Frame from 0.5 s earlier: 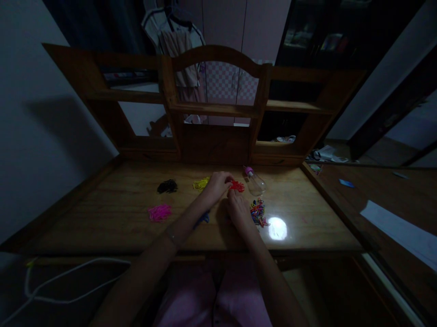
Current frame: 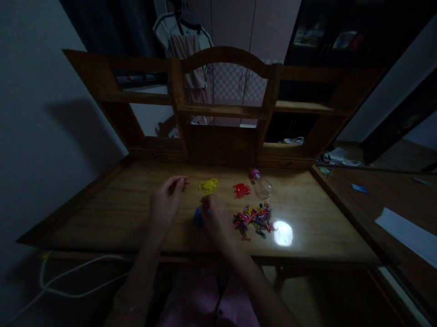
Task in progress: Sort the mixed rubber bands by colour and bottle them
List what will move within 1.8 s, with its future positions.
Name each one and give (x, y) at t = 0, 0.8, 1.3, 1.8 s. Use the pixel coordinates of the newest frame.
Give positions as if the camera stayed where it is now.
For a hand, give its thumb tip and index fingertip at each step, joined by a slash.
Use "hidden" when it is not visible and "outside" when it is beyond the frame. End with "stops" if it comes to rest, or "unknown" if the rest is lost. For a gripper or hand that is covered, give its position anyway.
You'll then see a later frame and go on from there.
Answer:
left hand: (185, 180)/(189, 179) (219, 212)/(222, 212) (262, 272)/(268, 271) (262, 268)/(267, 267)
right hand: (207, 208)/(202, 203) (272, 216)/(269, 213) (274, 227)/(274, 223) (273, 227)/(274, 223)

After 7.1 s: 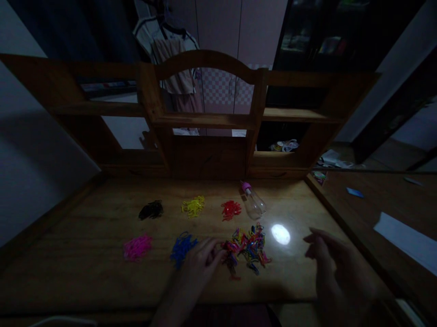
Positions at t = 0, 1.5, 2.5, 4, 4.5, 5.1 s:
red rubber band: hidden hidden (208, 252) (168, 214) (141, 204) (181, 217)
left hand: (225, 253)/(228, 249) (223, 249)/(227, 250) (208, 250)/(214, 246) (169, 215)/(170, 212) (145, 206)/(148, 202) (184, 219)/(186, 217)
right hand: (318, 245)/(315, 234) (259, 256)/(255, 255) (235, 255)/(232, 255) (257, 246)/(255, 237) (269, 245)/(266, 240) (270, 245)/(266, 241)

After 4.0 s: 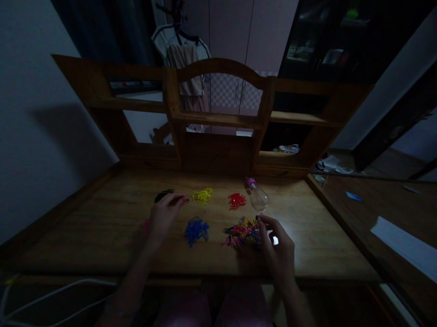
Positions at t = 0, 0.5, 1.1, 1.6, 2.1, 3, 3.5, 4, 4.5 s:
red rubber band: (183, 199) (157, 190) (195, 201) hidden hidden hidden hidden hidden hidden
left hand: (185, 199)/(185, 198) (161, 193)/(162, 190) (198, 203)/(199, 202) (234, 197)/(240, 197) (226, 231)/(231, 229) (227, 224)/(228, 225) (181, 197)/(179, 197) (170, 189)/(170, 186) (232, 236)/(235, 237)
right hand: (262, 226)/(260, 220) (272, 228)/(270, 225) (273, 228)/(269, 226) (275, 228)/(270, 227) (282, 227)/(276, 226) (280, 228)/(275, 227) stops

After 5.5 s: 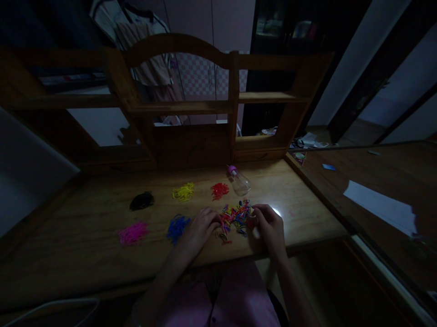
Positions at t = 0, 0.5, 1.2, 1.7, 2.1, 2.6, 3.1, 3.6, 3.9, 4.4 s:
pink rubber band: hidden hidden hidden hidden hidden hidden (256, 225) (257, 224) (259, 223) (267, 224)
left hand: (220, 222)/(221, 225) (216, 220)/(221, 221) (162, 202)/(164, 201) (145, 194)/(145, 190) (222, 225)/(225, 221) (216, 228)/(219, 227) (212, 229)/(214, 228) (227, 241)/(231, 233) (236, 233)/(238, 229) (230, 228)/(233, 229)
right hand: (258, 210)/(253, 209) (258, 210)/(253, 209) (258, 210)/(253, 209) (257, 210)/(253, 210) (253, 223)/(253, 220) (261, 227)/(257, 218) (262, 226)/(260, 223) (263, 228)/(254, 220) (264, 228)/(256, 218) (272, 229)/(267, 218)

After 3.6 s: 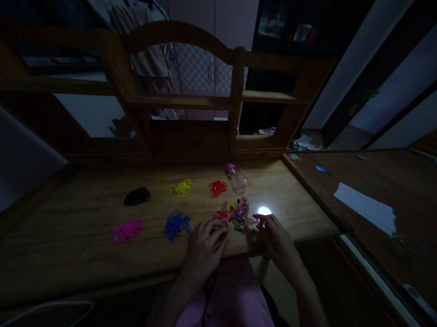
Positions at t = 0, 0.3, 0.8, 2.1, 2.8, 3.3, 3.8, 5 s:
pink rubber band: (256, 222) (258, 221) (266, 222) (265, 218) (264, 215) (213, 220) hidden hidden
left hand: (226, 239)/(229, 231) (235, 230)/(237, 227) (229, 225)/(231, 226) (234, 227)/(239, 222) (173, 218)/(177, 217) (130, 218)/(129, 212) unknown
right hand: (262, 226)/(253, 218) (263, 226)/(255, 216) (271, 227)/(266, 216) (266, 221)/(266, 217) (264, 222)/(267, 215) (215, 222)/(218, 216) (140, 240)/(139, 236) (244, 208)/(241, 208)

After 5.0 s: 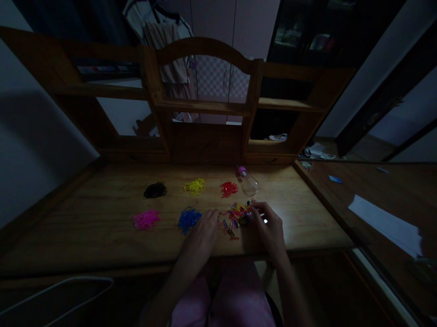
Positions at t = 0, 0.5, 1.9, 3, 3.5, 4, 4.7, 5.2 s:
red rubber band: hidden hidden (265, 215) (263, 214) (258, 214) (234, 189) hidden hidden
left hand: (215, 223)/(222, 214) (221, 216)/(228, 214) (227, 224)/(229, 226) (137, 218)/(139, 217) unknown
right hand: (255, 209)/(251, 209) (261, 212)/(258, 212) (268, 217)/(266, 216) (266, 217)/(265, 216) (263, 217)/(261, 213) (237, 188)/(236, 188) (256, 218)/(252, 216) (267, 222)/(262, 220)

